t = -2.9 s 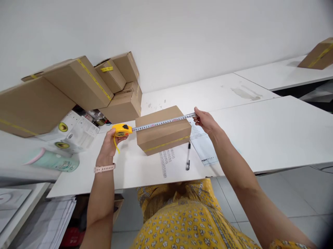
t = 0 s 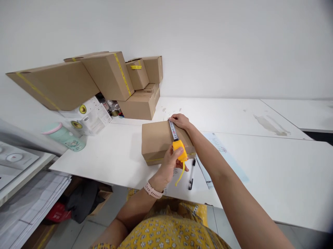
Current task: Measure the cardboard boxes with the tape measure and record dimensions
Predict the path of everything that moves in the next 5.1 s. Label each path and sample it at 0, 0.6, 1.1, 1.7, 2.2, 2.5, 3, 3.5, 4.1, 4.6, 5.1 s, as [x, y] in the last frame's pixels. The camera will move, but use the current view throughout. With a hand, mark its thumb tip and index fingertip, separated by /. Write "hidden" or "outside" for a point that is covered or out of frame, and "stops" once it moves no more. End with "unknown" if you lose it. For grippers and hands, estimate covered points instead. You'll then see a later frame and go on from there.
yellow tape measure: [180, 150] [187, 170] [139, 172] [136, 145] [173, 186] [176, 191] [178, 189] [169, 186] [173, 205] [178, 201] [157, 154]
cardboard box with yellow tape strip: [165, 142] [165, 142] [165, 142] [172, 135] [173, 136] [173, 135] [173, 135] [173, 137] [169, 153] stops
left hand: [184, 148]/[182, 150] [195, 170]/[189, 163] [146, 174]/[136, 161] [143, 147]/[134, 137] [178, 199]/[175, 173] [180, 206]/[176, 175] [184, 207]/[180, 176] [174, 203]/[168, 170] [176, 227]/[176, 186] [180, 226]/[176, 179] [163, 163]/[152, 142]
right hand: [169, 120]/[171, 121] [170, 119]/[172, 123] [208, 127]/[204, 129] [190, 117]/[191, 121] [191, 119]/[187, 119] [192, 121]/[180, 114] [191, 122]/[178, 117] [187, 122]/[183, 116] [204, 163]/[211, 144] [197, 168]/[196, 153] [192, 181]/[189, 180]

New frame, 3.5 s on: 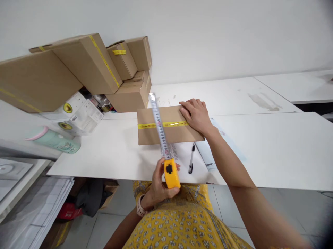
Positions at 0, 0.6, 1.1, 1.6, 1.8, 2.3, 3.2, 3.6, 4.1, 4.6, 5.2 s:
yellow tape measure: [171, 174] [178, 190] [182, 186] [156, 145] [161, 142] [166, 123] [172, 113] stops
cardboard box with yellow tape strip: [170, 125] [168, 142] [168, 142] [168, 142] [169, 136] [172, 123] [178, 112] stops
black and clear pen: [191, 158] [191, 158] [191, 158] [191, 158] [191, 158] [188, 154] [182, 157] [193, 170] [180, 157] [185, 155] [186, 155]
left hand: [178, 188]/[169, 158] [182, 208]/[179, 172] [186, 207]/[178, 166] [163, 153]/[149, 133] [169, 156]/[161, 134] [171, 136]/[166, 118] [176, 186]/[175, 170] [172, 153]/[174, 154] [172, 144]/[177, 140] stops
right hand: [182, 108]/[178, 103] [204, 147]/[210, 127] [198, 153]/[195, 139] [193, 165]/[190, 165] [186, 167]/[185, 162] [185, 168]/[185, 161] [184, 159]/[184, 159] [194, 177]/[193, 173] [182, 155]/[179, 157] [176, 155]/[182, 159] [176, 157]/[182, 161]

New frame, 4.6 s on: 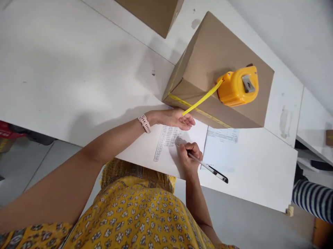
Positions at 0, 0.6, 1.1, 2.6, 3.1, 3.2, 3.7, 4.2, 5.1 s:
left hand: [189, 130]/[195, 127] [189, 132]/[194, 127] [188, 132]/[194, 126] [178, 136]/[187, 127] stops

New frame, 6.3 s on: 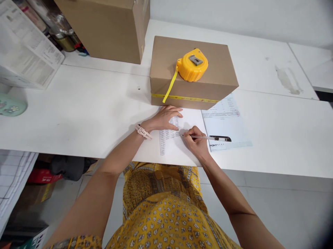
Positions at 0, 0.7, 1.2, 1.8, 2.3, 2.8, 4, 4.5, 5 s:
yellow tape measure: [193, 65] [193, 65] [189, 64] [182, 65] [170, 57] [158, 45] [137, 48] [128, 51] [128, 52]
black and clear pen: [208, 138] [212, 136] [196, 125] stops
left hand: [176, 130]/[182, 119] [175, 129]/[181, 119] [190, 82]/[188, 72] [197, 75]/[191, 56] [197, 51]/[186, 57] [178, 19]/[175, 36] [146, 27]/[147, 38] unknown
right hand: [185, 134]/[190, 138] [215, 127]/[208, 120] [216, 125]/[211, 116] [216, 125]/[212, 117] [207, 32]/[194, 44] [228, 29]/[227, 43] [223, 47]/[213, 63] [222, 49]/[212, 63] [221, 50]/[218, 65]

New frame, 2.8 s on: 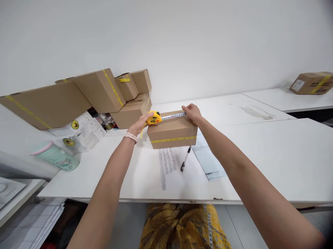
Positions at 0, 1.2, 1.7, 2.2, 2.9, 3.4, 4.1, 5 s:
yellow tape measure: [153, 118] [144, 121] [140, 123] [140, 123] [156, 158] [170, 154] [175, 141] [178, 146]
left hand: [155, 112]/[158, 115] [145, 116]/[147, 118] unknown
right hand: [183, 107]/[185, 110] [187, 112]/[186, 118] [186, 112]/[187, 118] [187, 113]/[191, 119] [175, 102]/[183, 109] [180, 101]/[175, 109] [172, 111]/[172, 115] [168, 114]/[170, 118]

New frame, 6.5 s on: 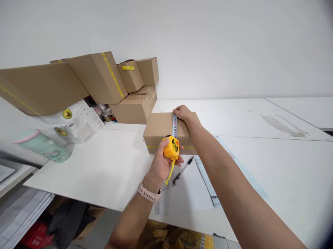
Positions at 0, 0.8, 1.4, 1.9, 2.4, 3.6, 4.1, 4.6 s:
yellow tape measure: [171, 148] [175, 147] [175, 147] [132, 151] [137, 146] [164, 148] [176, 149] [183, 156]
cardboard box with yellow tape strip: [170, 133] [170, 133] [170, 133] [170, 133] [173, 133] [178, 122] stops
left hand: [170, 138]/[175, 141] [181, 135]/[181, 140] [181, 135]/[181, 140] [133, 148]/[131, 141] [138, 140]/[139, 138] [166, 142]/[168, 140] [179, 143]/[180, 143] [187, 152]/[182, 146]
right hand: [174, 112]/[174, 113] [174, 113]/[175, 115] [174, 110]/[173, 115] [177, 99]/[176, 106] [202, 132]/[200, 128] [193, 101]/[196, 107] [194, 101]/[189, 101] [193, 106]/[182, 103]

